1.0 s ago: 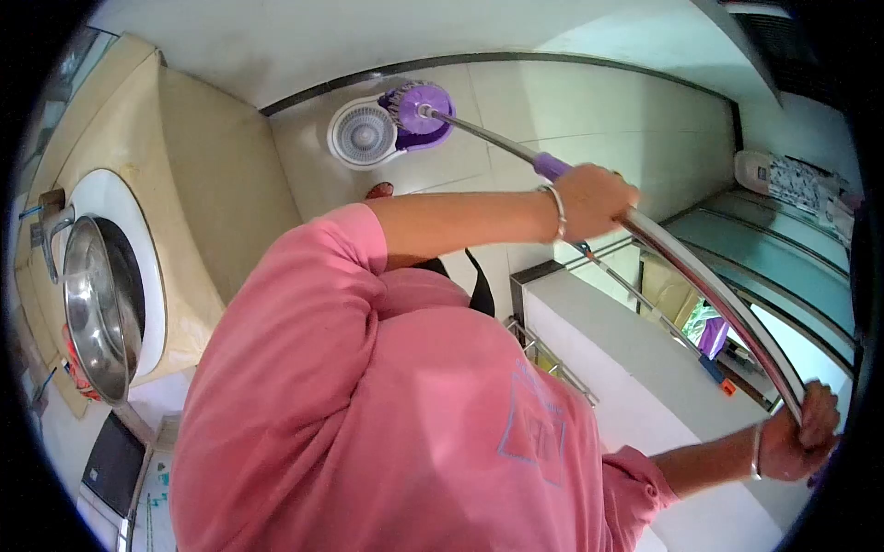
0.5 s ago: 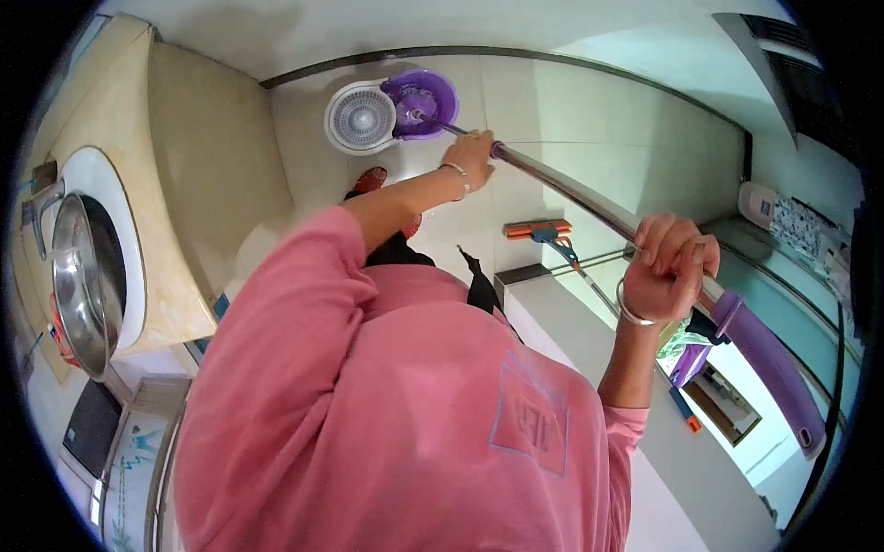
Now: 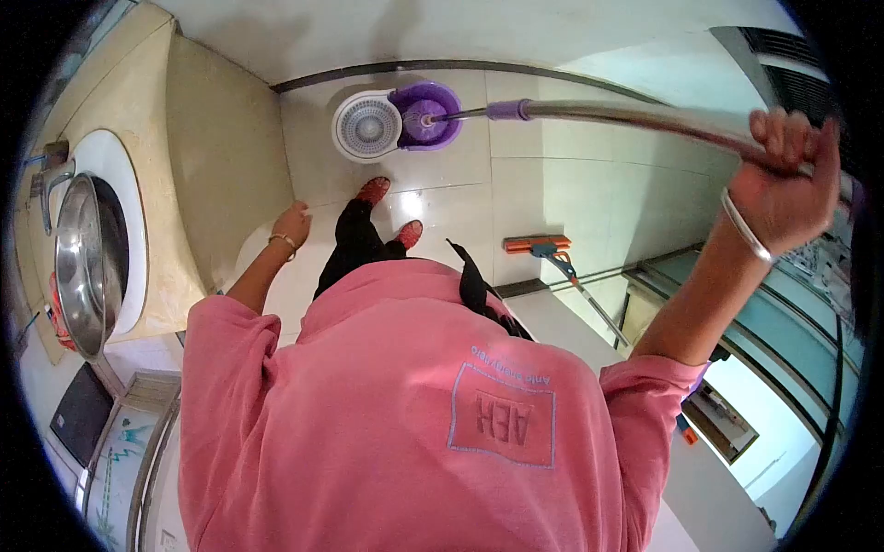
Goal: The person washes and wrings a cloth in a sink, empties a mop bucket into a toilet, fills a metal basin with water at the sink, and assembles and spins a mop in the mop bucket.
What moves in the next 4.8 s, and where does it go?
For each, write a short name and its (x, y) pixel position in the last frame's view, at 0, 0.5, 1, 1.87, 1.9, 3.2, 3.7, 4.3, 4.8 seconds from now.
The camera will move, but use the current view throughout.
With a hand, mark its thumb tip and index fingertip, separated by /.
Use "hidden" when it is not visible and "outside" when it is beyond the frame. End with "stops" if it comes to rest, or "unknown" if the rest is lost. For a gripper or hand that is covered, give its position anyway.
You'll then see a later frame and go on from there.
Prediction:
purple spin mop with steel handle: (508, 110) (419, 87) (442, 40) (420, 65) (418, 70) (435, 87) (361, 90) (291, 100) (229, 140)
left hand: (308, 216)/(305, 210) (292, 236)/(288, 233) (285, 224)/(282, 223) (287, 234)/(285, 234) (288, 234)/(286, 234) (284, 225)/(283, 226) unknown

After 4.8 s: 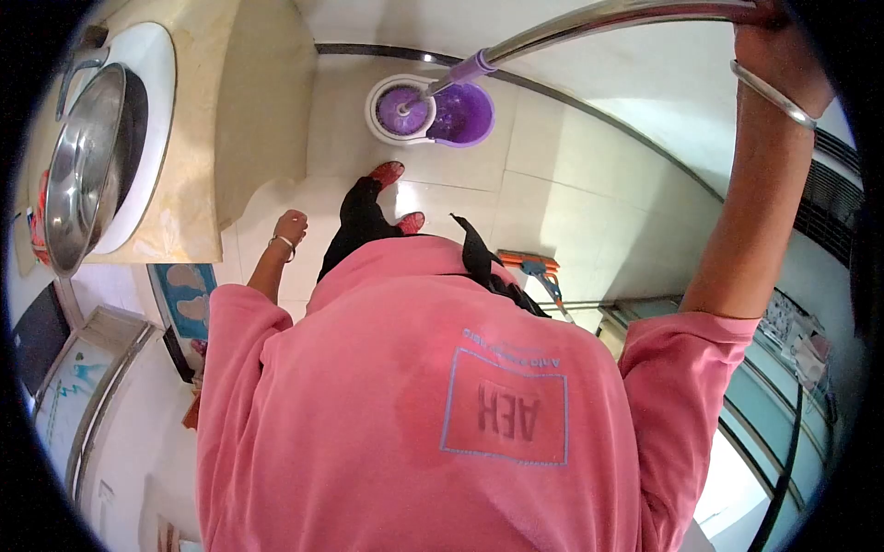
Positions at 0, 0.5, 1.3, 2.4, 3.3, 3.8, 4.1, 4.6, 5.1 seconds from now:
purple spin mop with steel handle: (472, 68) (433, 12) (404, 61) (411, 91) (406, 104) (383, 83) (444, 85) (453, 90) (446, 54)
left hand: (305, 217)/(305, 218) (301, 203)/(301, 204) (280, 293)/(283, 292) (250, 301)/(250, 298) (162, 306)/(168, 293) unknown

